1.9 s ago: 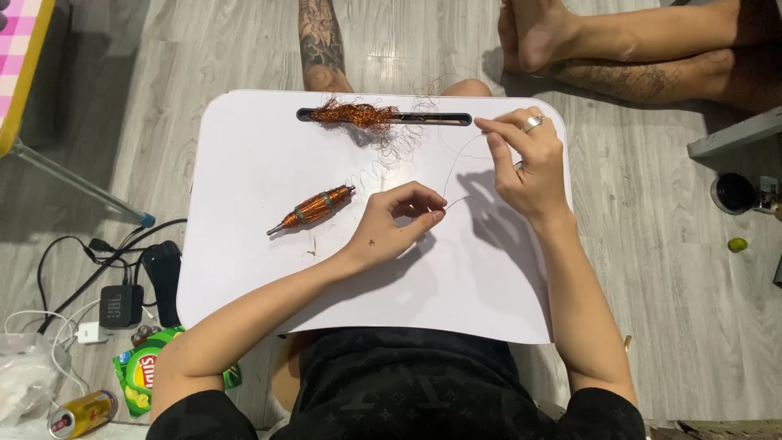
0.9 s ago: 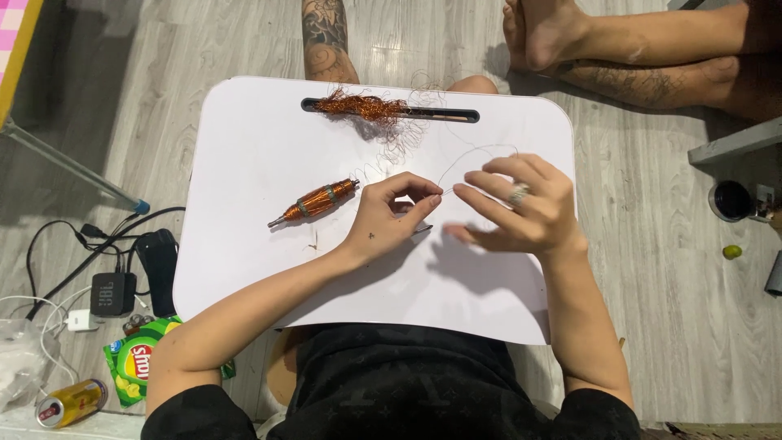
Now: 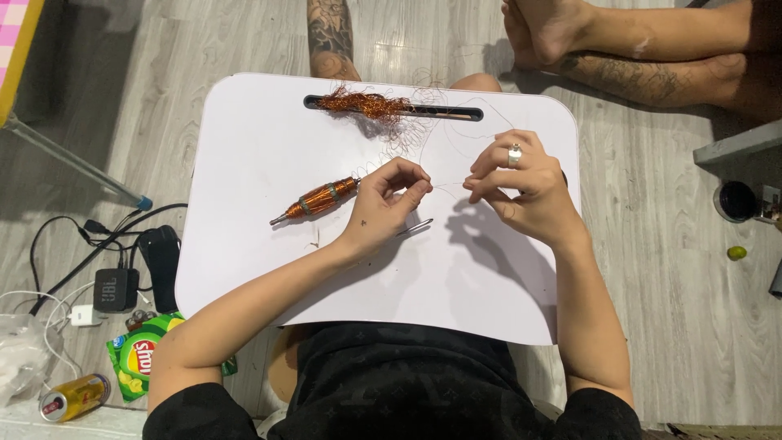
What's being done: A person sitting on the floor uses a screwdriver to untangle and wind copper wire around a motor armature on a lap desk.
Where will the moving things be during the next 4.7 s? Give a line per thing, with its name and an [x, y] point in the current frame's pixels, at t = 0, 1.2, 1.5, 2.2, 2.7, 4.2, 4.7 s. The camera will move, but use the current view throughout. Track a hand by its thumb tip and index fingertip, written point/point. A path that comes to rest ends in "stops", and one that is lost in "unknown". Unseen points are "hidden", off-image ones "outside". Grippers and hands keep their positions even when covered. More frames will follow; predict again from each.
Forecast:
thin copper wire strand: [452, 187] [457, 164] [456, 181] [446, 188] [457, 177] [462, 178] [466, 183]
left hand: [425, 183]/[426, 181] [423, 183]/[427, 184] [419, 182]/[421, 182] [417, 178]/[418, 181] [420, 181]/[423, 184] [433, 211]/[418, 213] [429, 194]/[425, 191]
right hand: [462, 181]/[473, 201] [491, 158]/[473, 147] [497, 165]/[477, 174] [472, 193]/[455, 183] [461, 210]/[441, 213] [459, 225]/[464, 232] [467, 213]/[484, 227]

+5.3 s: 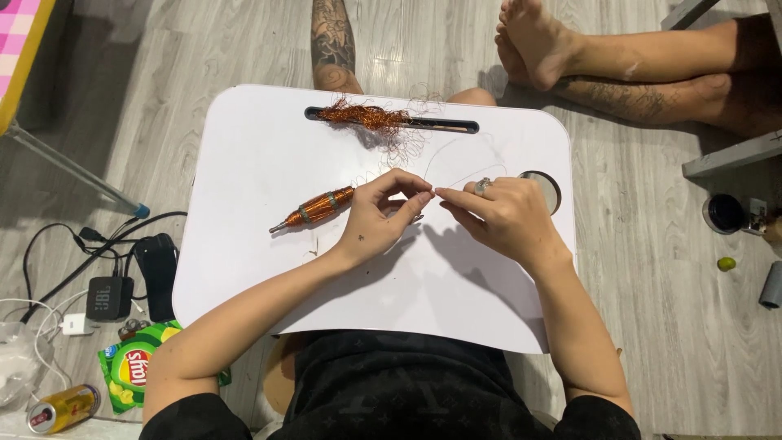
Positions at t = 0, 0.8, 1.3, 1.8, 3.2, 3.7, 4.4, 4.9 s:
yellow-handled screwdriver: [410, 226] [410, 226] [410, 226] [410, 226] hidden [388, 234] [384, 228] [389, 213]
thin copper wire strand: [440, 156] [476, 155] [428, 187] [430, 176] [475, 156] [431, 183] [434, 201] [424, 186]
left hand: [428, 193]/[430, 188] [428, 193]/[425, 188] [416, 180]/[416, 180] [411, 174]/[409, 175] [424, 215]/[429, 203] [384, 259]/[385, 224] [374, 240]/[394, 213] [382, 224]/[406, 198]
right hand: [453, 191]/[444, 195] [433, 202]/[425, 198] [445, 187]/[435, 194] [438, 197]/[450, 178] [555, 121]/[555, 98] [445, 197]/[436, 197] [436, 198]/[421, 207] [434, 199]/[423, 187]

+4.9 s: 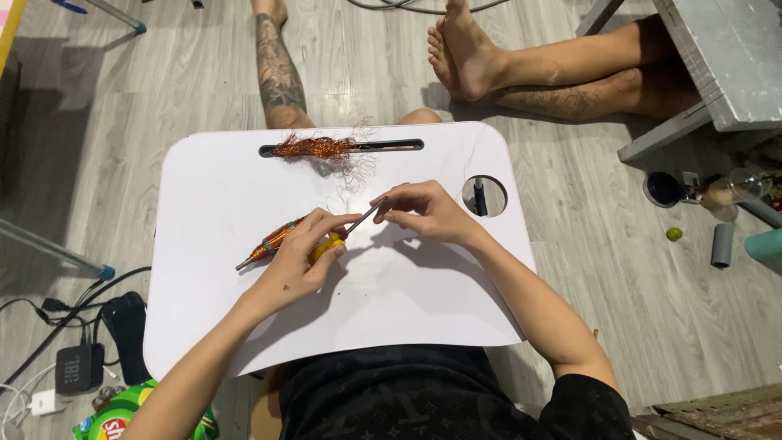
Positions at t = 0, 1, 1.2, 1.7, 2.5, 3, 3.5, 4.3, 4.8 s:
yellow-handled screwdriver: [342, 235] [364, 268] [361, 271] [352, 268] [351, 265] [352, 267] [336, 244] [339, 245] [358, 268]
thin copper wire strand: [376, 205] [458, 190] [371, 248] [363, 243] [365, 245] [372, 249] [351, 255] [351, 254] [364, 249]
left hand: [342, 247]/[361, 219] [375, 273]/[372, 269] [375, 273]/[367, 271] [372, 271]/[359, 243] [366, 263]/[354, 259] [367, 266]/[351, 266] [348, 240]/[344, 237] [354, 247]/[347, 237] [373, 272]/[362, 261]
right hand: [388, 217]/[375, 206] [372, 240]/[378, 239] [372, 237]/[380, 237] [372, 226]/[382, 231] [381, 247]/[370, 236] [382, 237]/[380, 238] [362, 264]/[362, 267] [360, 258]/[360, 268] [370, 237]/[370, 239]

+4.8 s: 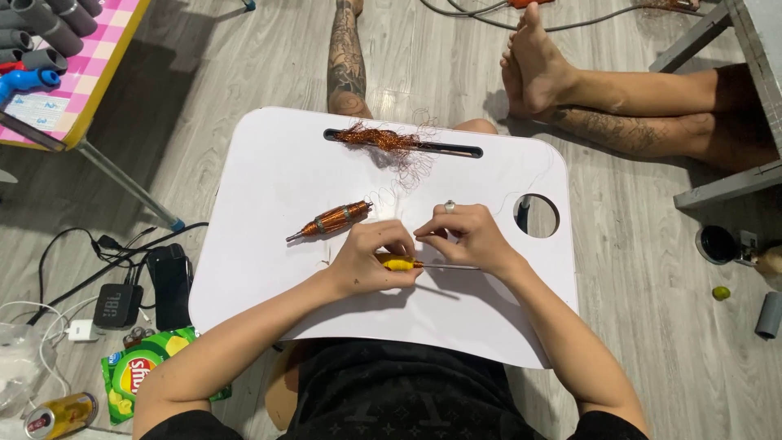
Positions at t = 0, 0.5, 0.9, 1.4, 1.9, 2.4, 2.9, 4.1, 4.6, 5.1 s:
yellow-handled screwdriver: [408, 263] [408, 259] [413, 246] [411, 241] [400, 220] [411, 241] [413, 251] [405, 225] [411, 251] [409, 259]
thin copper wire strand: [415, 246] [417, 247] [419, 240] [418, 236] [409, 229] [421, 231] [423, 239] [413, 229] [423, 235] [422, 246]
left hand: [420, 269]/[413, 257] [415, 260]/[415, 240] [417, 248]/[409, 244] [412, 246]/[412, 231] [399, 220]/[407, 209] [416, 255]/[416, 235] [413, 262]/[413, 236] [405, 230]/[408, 216] [415, 256]/[416, 247] [417, 266]/[414, 250]

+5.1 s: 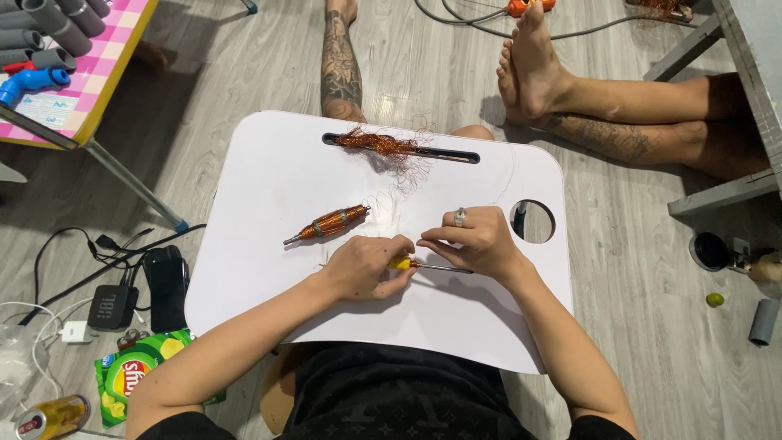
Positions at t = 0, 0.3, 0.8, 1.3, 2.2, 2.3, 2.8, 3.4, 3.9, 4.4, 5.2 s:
yellow-handled screwdriver: [404, 263] [403, 257] [406, 234] [396, 221] [409, 276] [412, 277] [407, 267] [372, 213] [402, 253] [406, 273] [371, 206]
thin copper wire strand: [417, 249] [415, 247] [412, 240] [405, 233] [422, 242] [424, 244] [425, 239] [404, 230] [425, 228] [417, 254] [408, 228]
left hand: [412, 270]/[409, 253] [409, 263]/[408, 243] [399, 244]/[408, 233] [394, 228]/[398, 228] [418, 286]/[415, 264] [418, 290]/[416, 254] [417, 278]/[416, 263] [378, 211]/[381, 211] [409, 265]/[410, 245] [412, 285]/[421, 263] [368, 203]/[370, 194]
right hand: [424, 234]/[430, 239] [424, 232]/[432, 238] [422, 235]/[430, 241] [426, 237]/[415, 242] [430, 221]/[428, 225] [430, 223]/[433, 226] [439, 219]/[443, 221] [424, 236]/[430, 244] [433, 216]/[436, 222] [428, 232]/[439, 239] [430, 234]/[432, 244]

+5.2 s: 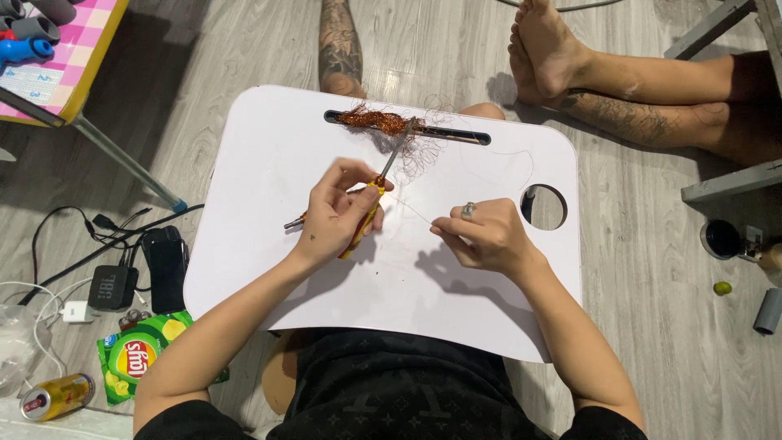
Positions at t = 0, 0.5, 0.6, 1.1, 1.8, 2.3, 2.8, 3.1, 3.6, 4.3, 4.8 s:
yellow-handled screwdriver: [376, 188] [413, 258] [415, 266] [396, 222] [413, 253] [412, 251] [384, 189] [400, 214] [415, 273] [376, 187] [410, 267]
thin copper wire strand: [415, 213] [428, 225] [426, 232] [428, 218] [427, 228] [430, 224] [429, 201] [426, 211] [428, 238] [408, 213] [435, 226]
left hand: [374, 186]/[376, 176] [411, 272]/[422, 223] [412, 279]/[424, 225] [404, 233]/[406, 220] [416, 269]/[420, 235] [418, 267]/[422, 246] [386, 194]/[386, 184] [390, 212]/[395, 189] [419, 280]/[423, 262] [369, 184]/[368, 185] [415, 279]/[421, 260]
right hand: [438, 219]/[440, 229] [440, 203]/[444, 212] [440, 205]/[446, 214] [454, 213]/[455, 215] [439, 208]/[446, 217] [448, 205]/[457, 212] [453, 209]/[457, 218] [441, 209]/[448, 223] [441, 214]/[454, 220] [429, 226]/[437, 234] [449, 205]/[455, 216]

